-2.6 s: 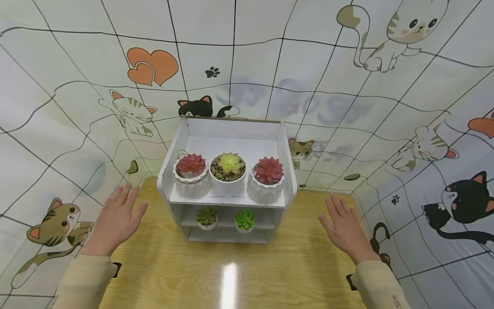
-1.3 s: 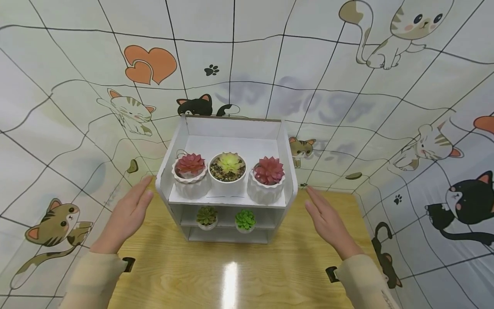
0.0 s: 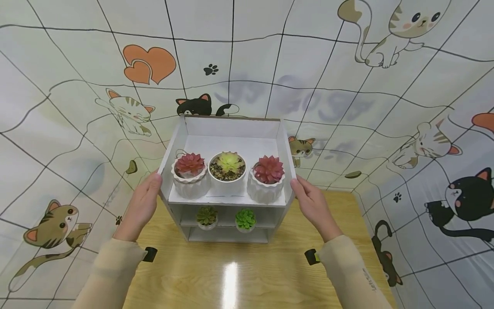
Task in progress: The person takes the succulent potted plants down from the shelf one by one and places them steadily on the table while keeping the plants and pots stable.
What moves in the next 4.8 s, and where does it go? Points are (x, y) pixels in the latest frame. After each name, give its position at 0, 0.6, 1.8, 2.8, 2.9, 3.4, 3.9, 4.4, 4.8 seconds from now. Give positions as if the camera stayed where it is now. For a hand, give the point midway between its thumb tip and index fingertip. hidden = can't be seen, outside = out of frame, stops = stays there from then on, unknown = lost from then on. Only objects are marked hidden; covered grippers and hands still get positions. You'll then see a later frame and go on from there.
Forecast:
white tiered shelf: (228, 180) (228, 181) (231, 181) (232, 182) (232, 182) (235, 181) (241, 182) (248, 183) (253, 183)
left hand: (164, 171) (163, 173) (168, 175) (169, 175) (169, 175) (173, 175) (180, 175) (187, 176) (193, 176)
right hand: (295, 176) (293, 177) (298, 178) (298, 179) (299, 179) (303, 179) (309, 180) (316, 182) (322, 183)

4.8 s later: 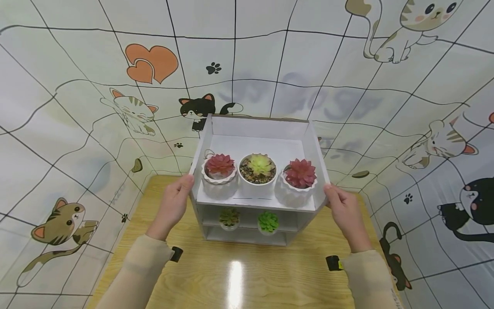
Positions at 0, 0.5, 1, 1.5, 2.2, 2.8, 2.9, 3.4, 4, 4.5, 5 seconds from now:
white tiered shelf: (256, 183) (261, 183) (267, 183) stops
red succulent in white scalloped pot: (298, 182) (298, 182) (298, 182) (298, 182) (298, 182) (298, 182) (298, 182) (298, 182) (298, 182) (312, 185) (308, 184)
left hand: (196, 176) (200, 173) (207, 172) (207, 171) (208, 163) (211, 171) stops
right hand: (327, 184) (332, 184) (339, 185) (339, 185) (339, 185) (339, 182) (337, 183) (325, 184) (318, 183) (316, 178) (310, 180)

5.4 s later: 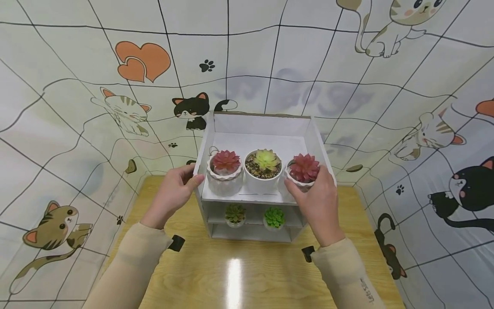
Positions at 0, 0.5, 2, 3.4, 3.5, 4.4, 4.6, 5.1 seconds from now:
red succulent in white scalloped pot: (302, 176) (301, 177) (304, 182) (310, 200) (311, 202) (321, 220) (321, 222) (318, 228)
right hand: (304, 175) (303, 177) (305, 181) (312, 199) (313, 202) (324, 223) (325, 225) (323, 231)

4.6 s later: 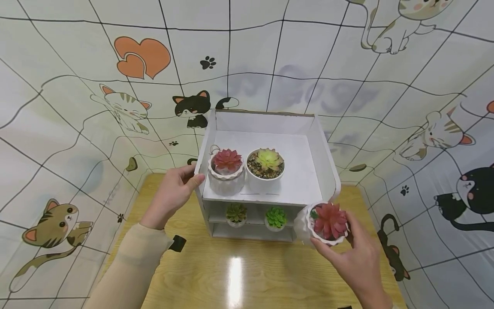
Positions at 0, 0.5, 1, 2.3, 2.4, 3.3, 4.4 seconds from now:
red succulent in white scalloped pot: (324, 224) (321, 229) (318, 234) (316, 240) (316, 240) (313, 245) (310, 245)
right hand: (328, 227) (326, 232) (322, 236) (320, 242) (320, 243) (317, 246) (314, 248)

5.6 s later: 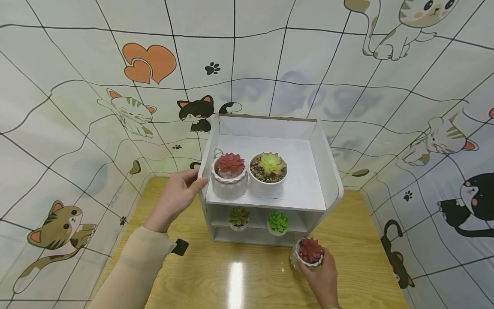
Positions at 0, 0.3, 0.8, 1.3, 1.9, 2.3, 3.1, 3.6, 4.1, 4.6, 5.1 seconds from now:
right hand: (312, 256) (310, 256) (308, 257) (307, 259) (307, 259) (307, 260) (306, 261) (309, 259) (308, 249) (303, 241) (302, 229)

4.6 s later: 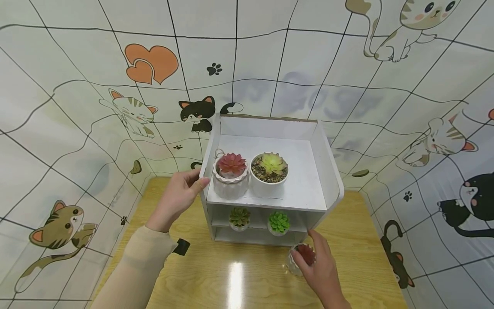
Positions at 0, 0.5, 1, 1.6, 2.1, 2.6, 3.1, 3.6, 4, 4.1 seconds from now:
right hand: (304, 240) (303, 229) (302, 218) (299, 209) (293, 197) (288, 184) (283, 177) (282, 173) stops

